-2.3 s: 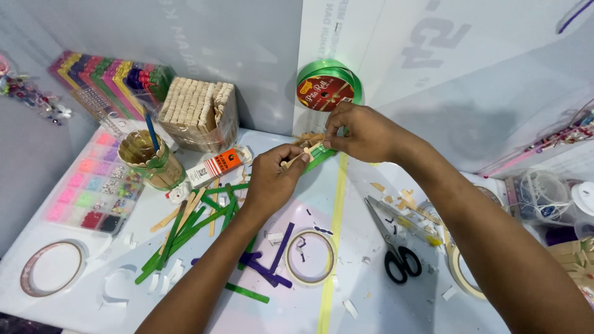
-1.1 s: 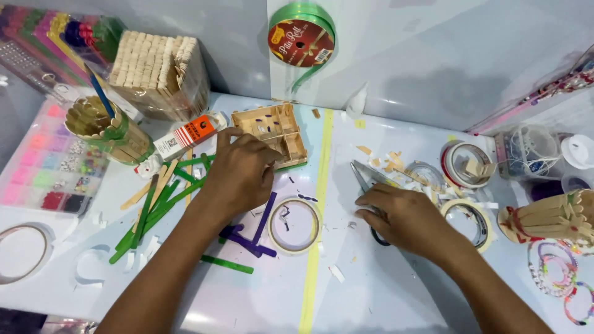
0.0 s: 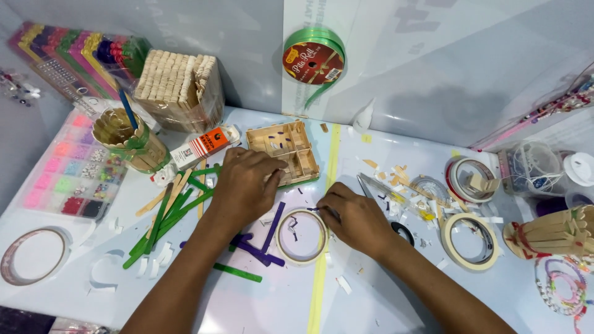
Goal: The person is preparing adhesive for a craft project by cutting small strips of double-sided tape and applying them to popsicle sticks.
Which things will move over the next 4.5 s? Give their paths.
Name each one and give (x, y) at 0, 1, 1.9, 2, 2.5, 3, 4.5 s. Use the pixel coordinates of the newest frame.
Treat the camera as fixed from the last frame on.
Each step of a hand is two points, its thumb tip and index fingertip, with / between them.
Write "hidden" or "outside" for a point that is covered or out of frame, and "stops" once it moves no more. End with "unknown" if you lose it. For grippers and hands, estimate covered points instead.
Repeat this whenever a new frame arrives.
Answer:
small purple stick sliver: (314, 210) (317, 202) (320, 199) (322, 199) (346, 232) stops
left hand: (278, 174)/(286, 167) (273, 160)/(277, 155) (279, 165)/(284, 159) (293, 177)/(298, 169) (341, 233)/(339, 233) (348, 233)/(346, 234) (343, 235)/(342, 235)
right hand: (324, 212)/(321, 207) (329, 203)/(326, 199) (331, 205)/(328, 200) (333, 204)/(330, 198) (348, 237)/(349, 228) (360, 236)/(357, 214) (356, 234)/(355, 212)

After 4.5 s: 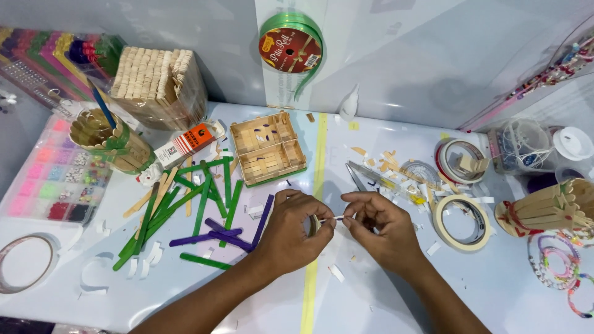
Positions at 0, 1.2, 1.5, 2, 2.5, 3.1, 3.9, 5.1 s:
black-handled scissors: (360, 187) (364, 191) (339, 214) (322, 223) (323, 222) (322, 219) (337, 206) (329, 207)
small purple stick sliver: (338, 218) (284, 163) (299, 174) (316, 190) (320, 197) (316, 193) (306, 205) hidden
left hand: (331, 224)/(330, 224) (279, 169)/(281, 165) (294, 181)/(295, 178) (310, 195)/(312, 195) (315, 201)/(317, 200) (313, 199)/(315, 198) (303, 210)/(303, 204) (298, 196)/(300, 190)
right hand: (345, 222)/(343, 199) (374, 219)/(371, 192) (342, 245)/(341, 216) (331, 250)/(327, 230) (331, 247)/(327, 225) (332, 246)/(326, 222) (337, 232)/(338, 206) (342, 230)/(338, 207)

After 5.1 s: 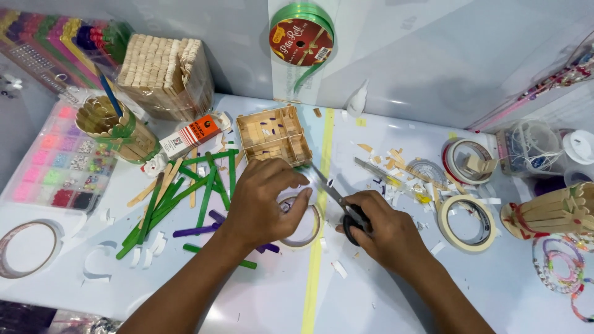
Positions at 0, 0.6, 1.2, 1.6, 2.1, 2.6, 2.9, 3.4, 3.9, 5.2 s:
black-handled scissors: (340, 201) (326, 214) (349, 200) (339, 213) (337, 211) (334, 210) (337, 211) (339, 215) (339, 215) (343, 219)
small purple stick sliver: hidden hidden (308, 172) (324, 186) (326, 187) (325, 187) (326, 187) (325, 191) (323, 191) (316, 200)
left hand: (306, 190)/(308, 184) (311, 202)/(313, 200) (306, 176)/(308, 169) (321, 187)/(324, 188) (325, 190)/(325, 192) (323, 190)/(324, 191) (323, 190)/(324, 191) (323, 195)/(324, 194) (321, 195)/(321, 191) (320, 206)/(316, 203)
right hand: (348, 227)/(345, 203) (344, 225)/(338, 211) (341, 231)/(349, 206) (333, 239)/(330, 220) (332, 236)/(329, 220) (330, 235)/(328, 219) (332, 238)/(328, 221) (337, 244)/(332, 221) (337, 244)/(331, 220) (343, 250)/(336, 227)

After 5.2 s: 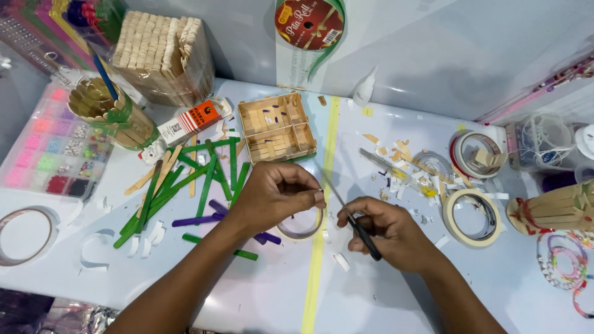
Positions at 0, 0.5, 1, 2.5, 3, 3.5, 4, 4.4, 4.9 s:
black-handled scissors: (348, 212) (370, 198) (364, 202) (370, 198) (353, 211) (339, 219) stops
small purple stick sliver: (321, 192) (342, 211) (344, 220) (342, 211) (332, 191) (329, 185) (333, 191) stops
left hand: (325, 199)/(321, 196) (340, 213)/(344, 199) (343, 227)/(353, 192) (341, 206)/(337, 174) (332, 193)/(324, 170) (326, 186)/(318, 164) (330, 190)/(322, 168) stops
right hand: (347, 244)/(340, 220) (348, 219)/(360, 207) (346, 225)/(357, 214) (344, 218)/(361, 208) (335, 232)/(342, 219) (324, 243)/(330, 230) (325, 240)/(331, 227) (324, 239)/(333, 229) (325, 239)/(335, 230)

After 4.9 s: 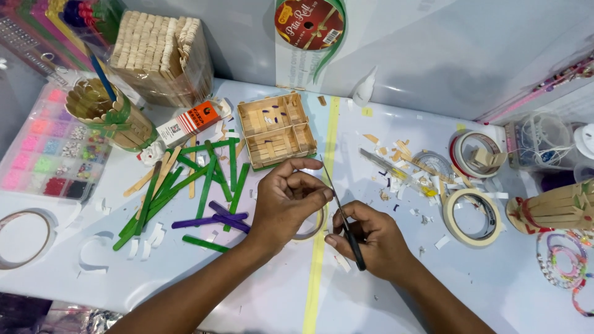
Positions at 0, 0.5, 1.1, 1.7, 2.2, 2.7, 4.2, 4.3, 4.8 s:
black-handled scissors: (343, 216) (347, 216) (346, 216) (346, 223) (347, 221) (365, 208) (370, 201) (371, 201) (380, 192)
small purple stick sliver: (333, 192) (334, 191) (333, 194) (328, 203) (326, 202) (321, 195) (352, 195) (352, 194) (333, 220)
left hand: (331, 193)/(322, 169) (332, 191)/(322, 165) (334, 196)/(321, 163) (328, 206)/(325, 161) (326, 204)/(326, 163) (322, 199)/(329, 180) (353, 201)/(352, 196) (352, 198)/(352, 195) (343, 170)/(346, 172)
right hand: (327, 241)/(336, 232) (332, 240)/(339, 230) (331, 242)/(340, 230) (335, 252)/(345, 238) (335, 249)/(345, 237) (351, 230)/(357, 220) (374, 213)/(368, 190) (376, 212)/(369, 190) (379, 209)/(375, 182)

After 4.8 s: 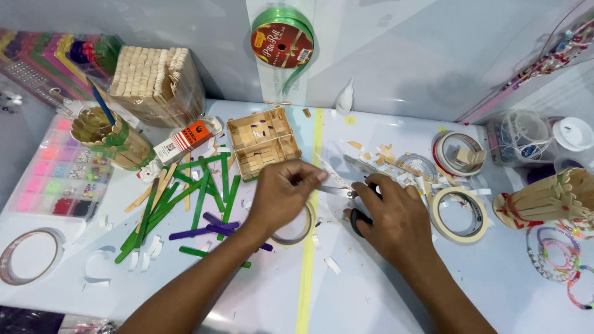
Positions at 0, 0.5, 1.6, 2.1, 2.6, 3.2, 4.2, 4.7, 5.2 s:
black-handled scissors: (351, 193) (365, 197) (356, 203) stops
small purple stick sliver: (318, 224) (318, 224) hidden (332, 203) (302, 170) (268, 150) (307, 183) (352, 186) (341, 199)
left hand: (321, 176)/(325, 177) (293, 153)/(301, 161) (258, 133)/(261, 133) (242, 127)/(252, 132) (214, 124)/(228, 139) (225, 119)/(230, 132) (260, 145)/(268, 135) (318, 185)/(321, 176) (316, 176)/(318, 174)
right hand: (362, 212)/(355, 186) (372, 225)/(377, 198) (322, 225)/(324, 225) (339, 210)/(333, 207) (307, 169)/(304, 166) (275, 149)/(268, 145) (317, 189)/(310, 186) (360, 193)/(355, 190) (350, 204)/(344, 200)

